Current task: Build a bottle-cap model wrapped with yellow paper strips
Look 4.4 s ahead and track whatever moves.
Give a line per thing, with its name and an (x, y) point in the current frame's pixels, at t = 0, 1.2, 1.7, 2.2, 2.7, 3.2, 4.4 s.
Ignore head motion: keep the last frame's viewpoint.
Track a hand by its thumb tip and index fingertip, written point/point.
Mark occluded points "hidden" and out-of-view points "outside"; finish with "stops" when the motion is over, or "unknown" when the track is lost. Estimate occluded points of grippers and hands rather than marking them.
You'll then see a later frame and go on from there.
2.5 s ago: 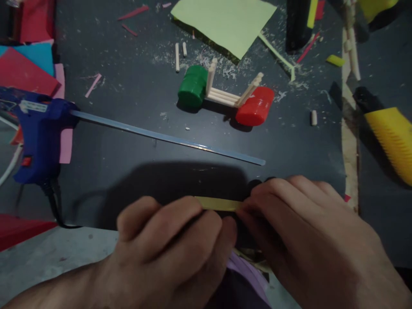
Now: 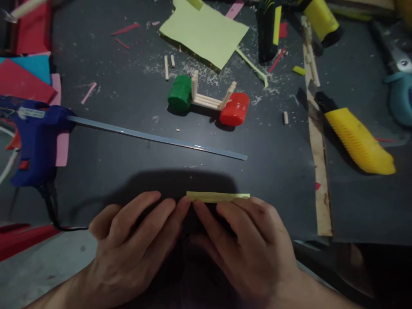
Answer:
yellow paper strip: (218, 197) (215, 199) (244, 209) (255, 191) (256, 88) (248, 121) (278, 102)
green and red bottle-cap model with wooden sticks: (208, 100) (208, 100) (208, 100) (208, 100) (208, 100) (216, 116) (233, 135)
left hand: (167, 218)/(183, 206) (192, 208)/(205, 199) (207, 184)/(203, 211) (248, 154)/(231, 168) (207, 100)/(210, 103) (206, 89)/(227, 97) (239, 112)/(259, 110)
right hand: (200, 228)/(197, 201) (243, 209)/(233, 207) (283, 200)/(281, 229) (255, 178)/(266, 210) (257, 69)/(249, 107) (248, 114)/(237, 138) (266, 105)/(256, 126)

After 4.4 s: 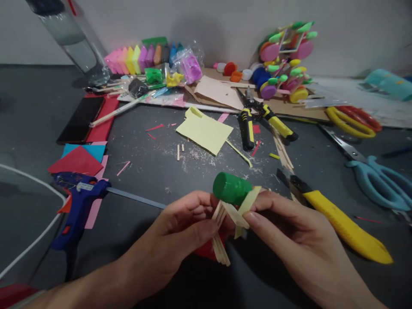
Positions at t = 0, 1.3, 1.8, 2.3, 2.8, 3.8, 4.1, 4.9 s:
yellow paper strip: (247, 209) (223, 259) (230, 231) (230, 240) (300, 194) (249, 213) (246, 216) (240, 220)
green and red bottle-cap model with wooden sticks: (223, 218) (195, 198) (197, 196) (200, 198) (214, 215) (220, 228) stops
left hand: (222, 216)/(234, 215) (205, 195)/(210, 181) (203, 198)/(211, 189) (208, 202)/(219, 185) (221, 208)/(233, 201) (228, 217)/(240, 208) (233, 226)/(251, 215) (232, 223)/(252, 233)
right hand: (239, 210)/(235, 222) (232, 242)/(220, 247) (238, 230)/(229, 231) (241, 237)/(231, 236) (278, 201)/(275, 214) (233, 216)/(226, 226) (229, 216)/(227, 227) (225, 219)/(226, 223)

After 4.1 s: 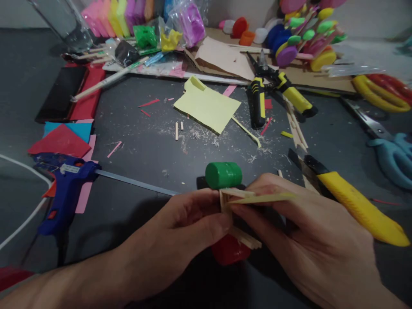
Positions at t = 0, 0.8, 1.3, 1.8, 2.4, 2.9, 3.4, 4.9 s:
yellow paper strip: (259, 199) (251, 203) (250, 204) (252, 212) (254, 221) (241, 205) (247, 209) (246, 205)
left hand: (244, 210)/(267, 198) (241, 206)/(266, 218) (240, 208)/(272, 212) (245, 215)/(269, 218) (242, 210)/(274, 205) (240, 205)/(260, 209) (240, 200)/(255, 214) (242, 204)/(262, 212)
right hand: (237, 199)/(235, 211) (233, 202)/(233, 207) (232, 199)/(236, 213) (229, 203)/(233, 212) (230, 195)/(243, 204) (234, 193)/(241, 198) (233, 195)/(236, 206) (227, 192)/(229, 189)

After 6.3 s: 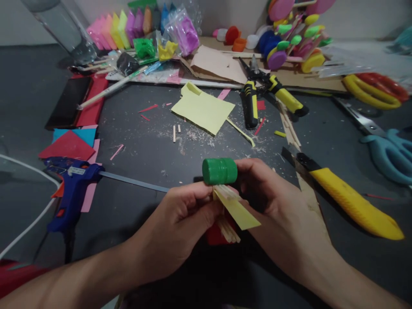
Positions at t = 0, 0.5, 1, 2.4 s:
yellow paper strip: (236, 210) (241, 209) (214, 199) (221, 206)
left hand: (234, 200)/(244, 223) (231, 193)/(252, 209) (223, 184)/(230, 200) (240, 187)/(238, 216)
right hand: (223, 189)/(219, 176) (221, 191)/(225, 199) (222, 183)/(224, 196) (255, 190)/(236, 181)

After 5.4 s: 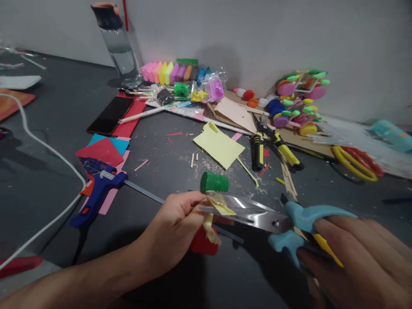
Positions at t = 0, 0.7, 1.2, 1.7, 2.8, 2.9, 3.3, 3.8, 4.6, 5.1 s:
yellow paper strip: (212, 211) (210, 220) (210, 218) (215, 233) (220, 243) (220, 242) (220, 241) (227, 235) (226, 238) (244, 217)
green and red bottle-cap model with wooden sticks: (209, 215) (209, 218) (210, 224) (215, 233) (218, 246) (218, 245) (218, 243) (225, 236) (223, 237) (241, 235)
left hand: (213, 215)/(214, 224) (219, 199)/(229, 214) (222, 201)/(232, 218) (228, 212)/(234, 230) (242, 230)/(218, 250) (245, 230)/(220, 251) (239, 222)/(218, 258) (236, 226)/(245, 249) (231, 218)/(224, 206) (229, 208)/(220, 196)

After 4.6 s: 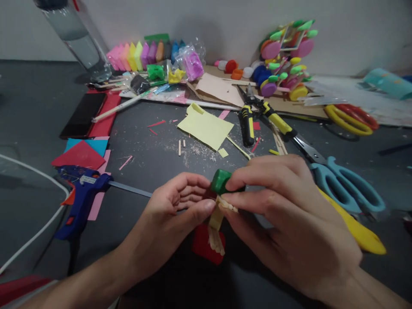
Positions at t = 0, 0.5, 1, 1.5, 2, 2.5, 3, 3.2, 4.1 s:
yellow paper strip: (216, 221) (234, 195) (245, 201) (227, 216) (222, 216) (218, 212) (217, 209) stops
green and red bottle-cap model with wooden sticks: (214, 220) (233, 214) (252, 223) (229, 220) (223, 224) (219, 218) (219, 215) stops
left hand: (221, 198)/(214, 188) (218, 189)/(210, 178) (217, 186)/(214, 177) (214, 199)/(216, 185) (215, 195)/(215, 190) (211, 191)/(212, 191) (210, 192)/(213, 187) (206, 194)/(212, 182) (196, 199)/(219, 180)
right hand: (224, 202)/(229, 212) (234, 171)/(239, 184) (241, 175)/(251, 191) (221, 194)/(225, 201) (214, 198)/(216, 203) (211, 196)/(211, 197) (226, 186)/(224, 189) (231, 182)/(229, 187) (221, 197)/(217, 202)

